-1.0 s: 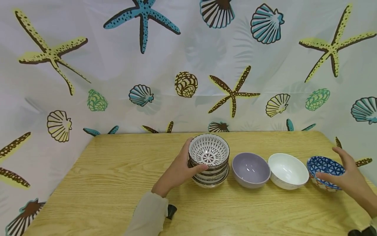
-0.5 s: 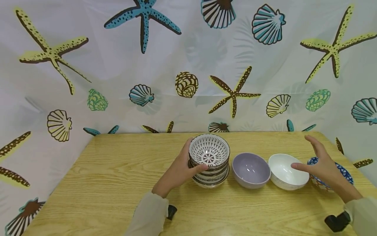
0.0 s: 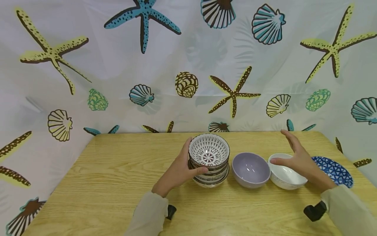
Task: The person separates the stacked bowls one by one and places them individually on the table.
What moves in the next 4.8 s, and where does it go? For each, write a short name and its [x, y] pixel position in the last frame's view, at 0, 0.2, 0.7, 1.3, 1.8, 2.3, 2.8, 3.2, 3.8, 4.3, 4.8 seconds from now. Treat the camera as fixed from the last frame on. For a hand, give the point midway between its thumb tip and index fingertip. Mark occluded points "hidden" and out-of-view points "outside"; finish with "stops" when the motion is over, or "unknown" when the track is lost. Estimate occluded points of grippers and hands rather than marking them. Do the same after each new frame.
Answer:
white bowl with dark petal pattern: [209, 151] [209, 151] [209, 151] [209, 151] [209, 151] [209, 152] [208, 152] [208, 152] [213, 145] [221, 146] [227, 155]
right hand: [258, 140] [252, 142] [235, 140] [214, 144] [205, 146] [201, 147] [200, 146] [200, 146] [205, 141] [212, 143] [219, 151]

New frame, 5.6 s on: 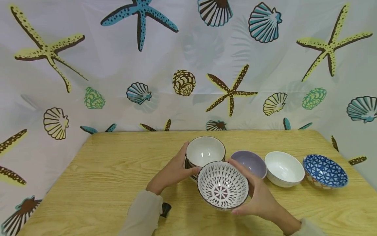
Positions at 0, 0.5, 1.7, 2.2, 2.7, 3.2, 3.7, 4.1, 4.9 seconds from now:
white bowl with dark petal pattern: [223, 186] [213, 202] [207, 214] stops
right hand: [215, 176] [206, 190] [201, 199] [203, 199] [204, 197] [209, 187] [215, 167] [212, 156] [202, 150]

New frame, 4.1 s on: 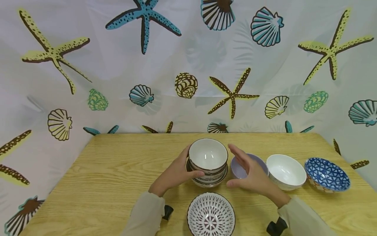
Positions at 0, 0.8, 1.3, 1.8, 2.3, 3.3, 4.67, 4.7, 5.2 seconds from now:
cream bowl with brown rim: [208, 155] [208, 155] [208, 155] [208, 156] [208, 156] [219, 152] [256, 186] [256, 187] [260, 202]
right hand: [214, 158] [204, 152] [200, 152] [200, 151] [200, 151] [210, 149] [244, 179] [244, 180] [248, 191]

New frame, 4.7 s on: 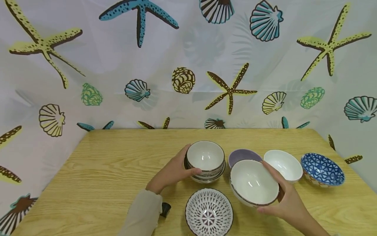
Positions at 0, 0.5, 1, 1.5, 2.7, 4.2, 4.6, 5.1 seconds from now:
cream bowl with brown rim: [254, 183] [257, 197] [256, 206] [260, 207] stops
right hand: [242, 176] [245, 187] [244, 193] [248, 194] [241, 167] [196, 154] stops

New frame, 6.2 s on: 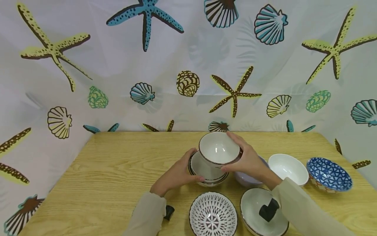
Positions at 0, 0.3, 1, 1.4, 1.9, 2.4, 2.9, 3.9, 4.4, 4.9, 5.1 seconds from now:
cream bowl with brown rim: [219, 149] [226, 148] [256, 155] [275, 166] [293, 177] [309, 193] [314, 203] [314, 210] stops
right hand: [210, 145] [216, 145] [244, 151] [261, 161] [277, 171] [290, 186] [294, 193] [294, 200] [296, 202] [298, 201] [299, 200]

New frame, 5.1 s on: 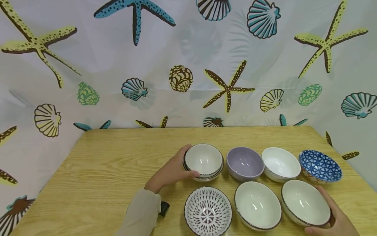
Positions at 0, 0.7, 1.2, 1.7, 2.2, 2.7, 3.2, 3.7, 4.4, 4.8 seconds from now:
right hand: [291, 193] [283, 169] [254, 149] [226, 141] [210, 146] [203, 151] [201, 154] stops

